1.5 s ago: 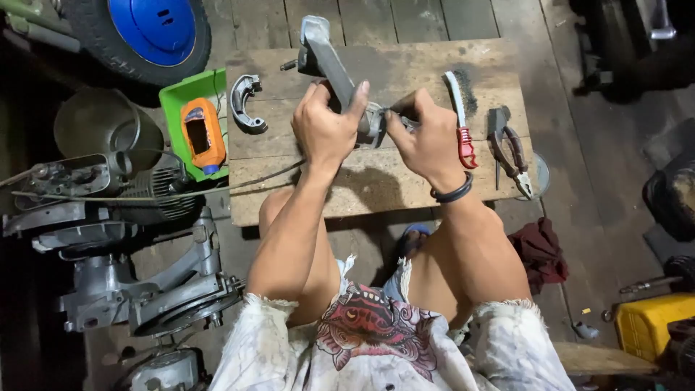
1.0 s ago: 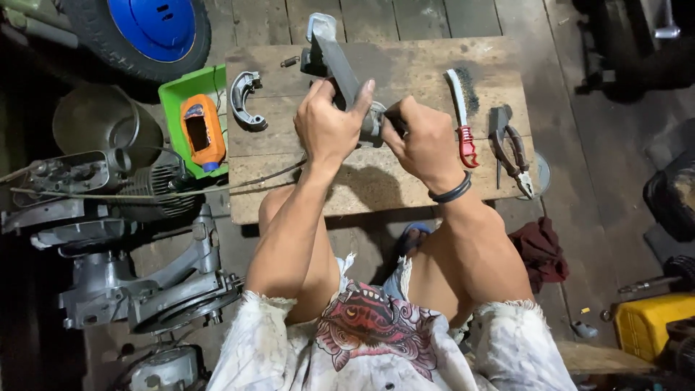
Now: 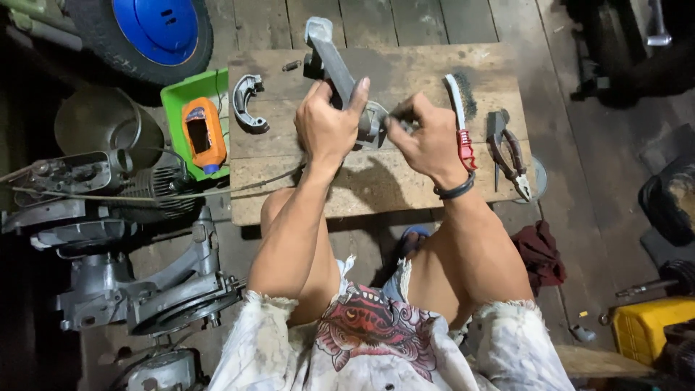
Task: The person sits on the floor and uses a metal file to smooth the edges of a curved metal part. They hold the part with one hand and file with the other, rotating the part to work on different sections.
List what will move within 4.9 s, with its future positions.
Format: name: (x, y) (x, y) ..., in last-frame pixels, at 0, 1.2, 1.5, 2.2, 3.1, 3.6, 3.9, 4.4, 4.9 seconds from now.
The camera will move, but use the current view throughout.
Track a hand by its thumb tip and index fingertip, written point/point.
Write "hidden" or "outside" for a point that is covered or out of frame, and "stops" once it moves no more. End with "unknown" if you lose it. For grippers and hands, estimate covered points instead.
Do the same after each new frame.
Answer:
curved gray metal pedal part: (345, 87) (337, 83) (350, 80) (342, 70) (337, 72) (340, 75) (346, 77) stops
small thin metal file: (404, 123) (442, 88) (408, 103) (403, 99) (391, 102) (397, 106) (394, 106) stops
left hand: (371, 84)/(343, 102) (357, 77)/(344, 99) (371, 80)/(358, 87) (360, 63)/(332, 100) (354, 65)/(336, 102) (357, 67)/(347, 98) (366, 70)/(350, 99) (366, 70)/(347, 104) (366, 70)/(351, 98)
right hand: (387, 118)/(394, 118) (432, 96)/(438, 87) (394, 102)/(400, 99) (390, 97)/(395, 96) (382, 98)/(390, 103) (387, 103)/(396, 108) stops

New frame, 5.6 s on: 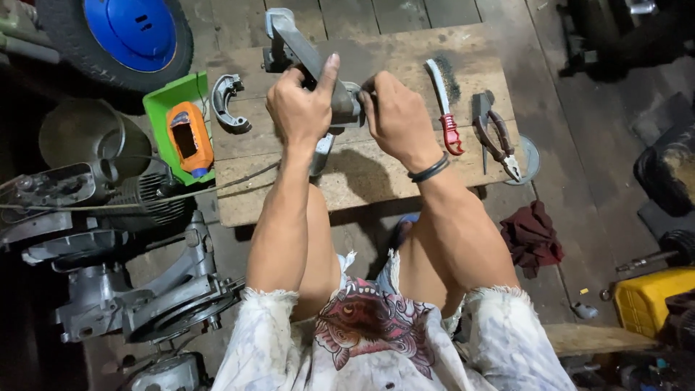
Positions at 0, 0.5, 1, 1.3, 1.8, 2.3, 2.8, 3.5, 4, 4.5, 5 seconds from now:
curved gray metal pedal part: (317, 68) (312, 69) (311, 72) (312, 75) (301, 74) (314, 77) (322, 80) (303, 78) (308, 78) (316, 77) (316, 76)
small thin metal file: (368, 92) (372, 92) (375, 106) (374, 98) (393, 80) (371, 108) (377, 113) (384, 104) (359, 116) (368, 111) (370, 117)
left hand: (334, 60)/(325, 86) (328, 59)/(326, 75) (328, 64)/(327, 81) (330, 67)/(327, 84) (316, 63)/(318, 84) (330, 73)/(318, 97) (339, 73)/(319, 106) (316, 70)/(316, 97) (320, 67)/(322, 90) (334, 71)/(329, 96) (332, 69)/(324, 96)
right hand: (364, 92)/(371, 97) (359, 90)/(368, 95) (357, 102)/(360, 92) (359, 94)/(370, 97) (386, 76)/(388, 81) (362, 110)/(375, 109) (366, 111)/(373, 113) (375, 101)/(378, 99) (358, 116)/(372, 126) (363, 110)/(380, 122) (369, 115)/(379, 120)

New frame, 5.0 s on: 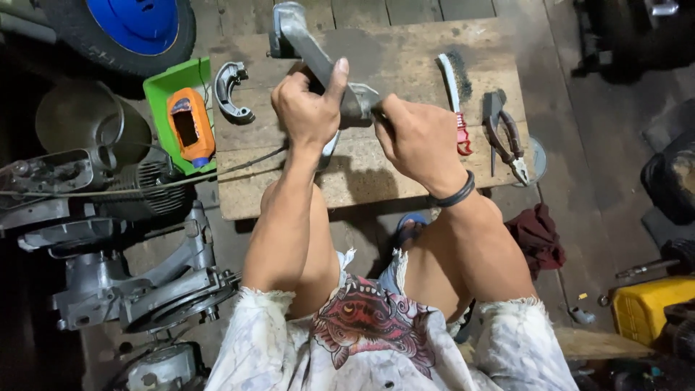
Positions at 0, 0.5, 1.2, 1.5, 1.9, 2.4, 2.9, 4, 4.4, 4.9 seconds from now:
curved gray metal pedal part: (327, 72) (324, 72) (323, 75) (324, 74) (325, 74) (324, 71) (326, 73) (292, 80) (303, 83) (305, 81)
small thin metal file: (381, 116) (376, 111) (381, 110) (377, 103) (377, 114) (374, 106) (381, 103) (401, 83) (394, 94) (398, 94)
left hand: (345, 65)/(334, 92) (342, 65)/(334, 88) (340, 68)/(335, 92) (343, 69)/(328, 102) (341, 67)/(331, 93) (340, 63)/(334, 89) (343, 68)/(334, 98) (303, 69)/(298, 113) (316, 72)/(307, 112) (317, 73)/(310, 111)
right hand: (380, 114)/(390, 120) (371, 109)/(386, 117) (374, 105)/(382, 109) (370, 101)/(383, 112) (379, 116)/(388, 116) (377, 109)/(386, 111) (377, 98)/(385, 109) (398, 85)/(398, 78) (389, 94)/(390, 92) (391, 93)/(394, 86)

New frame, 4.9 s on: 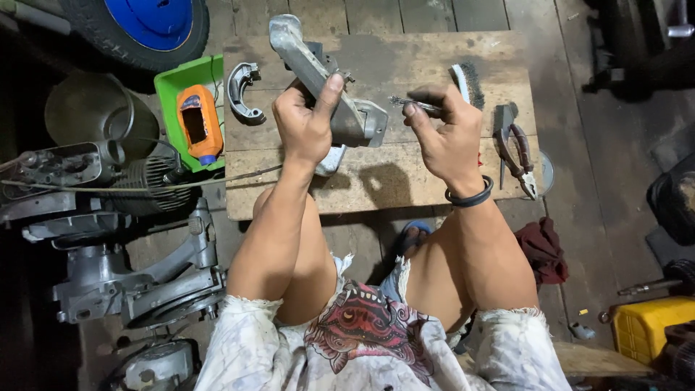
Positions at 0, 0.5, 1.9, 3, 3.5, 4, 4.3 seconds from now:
curved gray metal pedal part: (323, 87) (307, 93) (289, 98) (278, 101) (295, 90) (302, 88) (313, 80)
small thin metal file: (415, 104) (437, 103) (374, 109) (381, 118) (381, 117) (386, 135) (395, 115)
left hand: (336, 79)/(325, 116) (331, 91)/(332, 112) (303, 103)/(301, 115) (277, 90)/(288, 112) (299, 76)/(305, 100) (307, 70)/(298, 113) (318, 55)/(312, 96)
right hand: (408, 103)/(412, 96) (428, 123)/(438, 95) (381, 108)/(377, 109) (380, 118)/(380, 107) (382, 118)/(383, 114) (378, 126)/(389, 128) (388, 115)/(403, 111)

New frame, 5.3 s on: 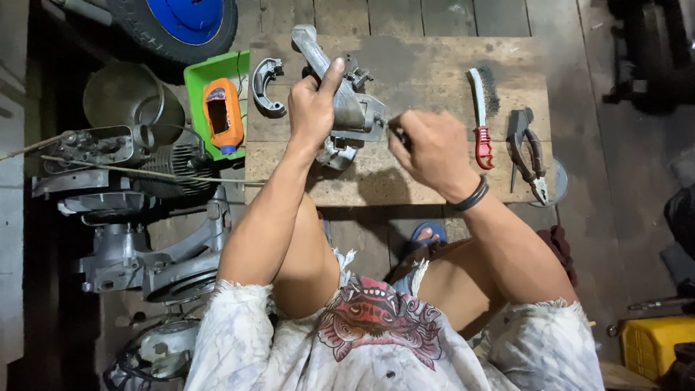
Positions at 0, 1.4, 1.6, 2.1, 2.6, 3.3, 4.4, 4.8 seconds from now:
curved gray metal pedal part: (335, 87) (307, 95) (296, 97) (300, 94) (313, 101) (354, 105) (355, 111) (358, 111)
small thin metal file: (396, 130) (365, 117) (380, 109) (381, 108) (372, 141) (401, 119) (407, 112) (419, 118)
left hand: (341, 64)/(325, 102) (291, 66)/(302, 87) (273, 66)/(289, 78) (281, 68)/(299, 81) (302, 78)/(314, 92) (361, 86)/(361, 123) (355, 86)/(358, 126) (355, 87)/(355, 128)
right hand: (392, 129)/(406, 140) (366, 122)/(364, 129) (383, 113)/(381, 121) (389, 110)/(390, 115) (380, 140)/(377, 142) (389, 122)/(389, 115) (403, 116)/(405, 107) (404, 121)/(408, 116)

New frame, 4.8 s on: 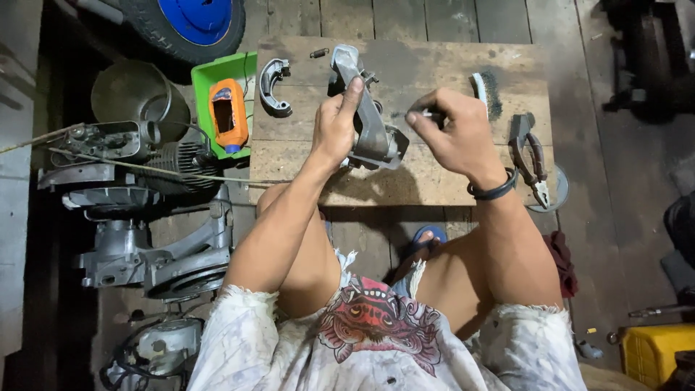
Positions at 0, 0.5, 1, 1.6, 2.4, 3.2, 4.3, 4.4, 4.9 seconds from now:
curved gray metal pedal part: (364, 108) (367, 110) (366, 109) (367, 108) (366, 109) (389, 135) (396, 138) stops
small thin metal file: (425, 115) (408, 133) (416, 120) (419, 122) (421, 129) (423, 138) (428, 138) (431, 124) (430, 140)
left hand: (362, 84)/(360, 125) (366, 88)/(365, 127) (365, 88)/(365, 127) (364, 85)/(360, 127) (364, 87)/(364, 126) (380, 103)/(378, 147) (393, 108)/(383, 152) (394, 109)/(384, 150) (397, 112)/(387, 155)
right hand: (409, 118)/(414, 113) (399, 135)/(403, 131) (402, 118)/(407, 114) (409, 120)/(410, 120) (403, 132)/(407, 130) (405, 145)/(408, 142) (420, 143)/(424, 142) (420, 127)/(425, 127) (422, 148)/(428, 147)

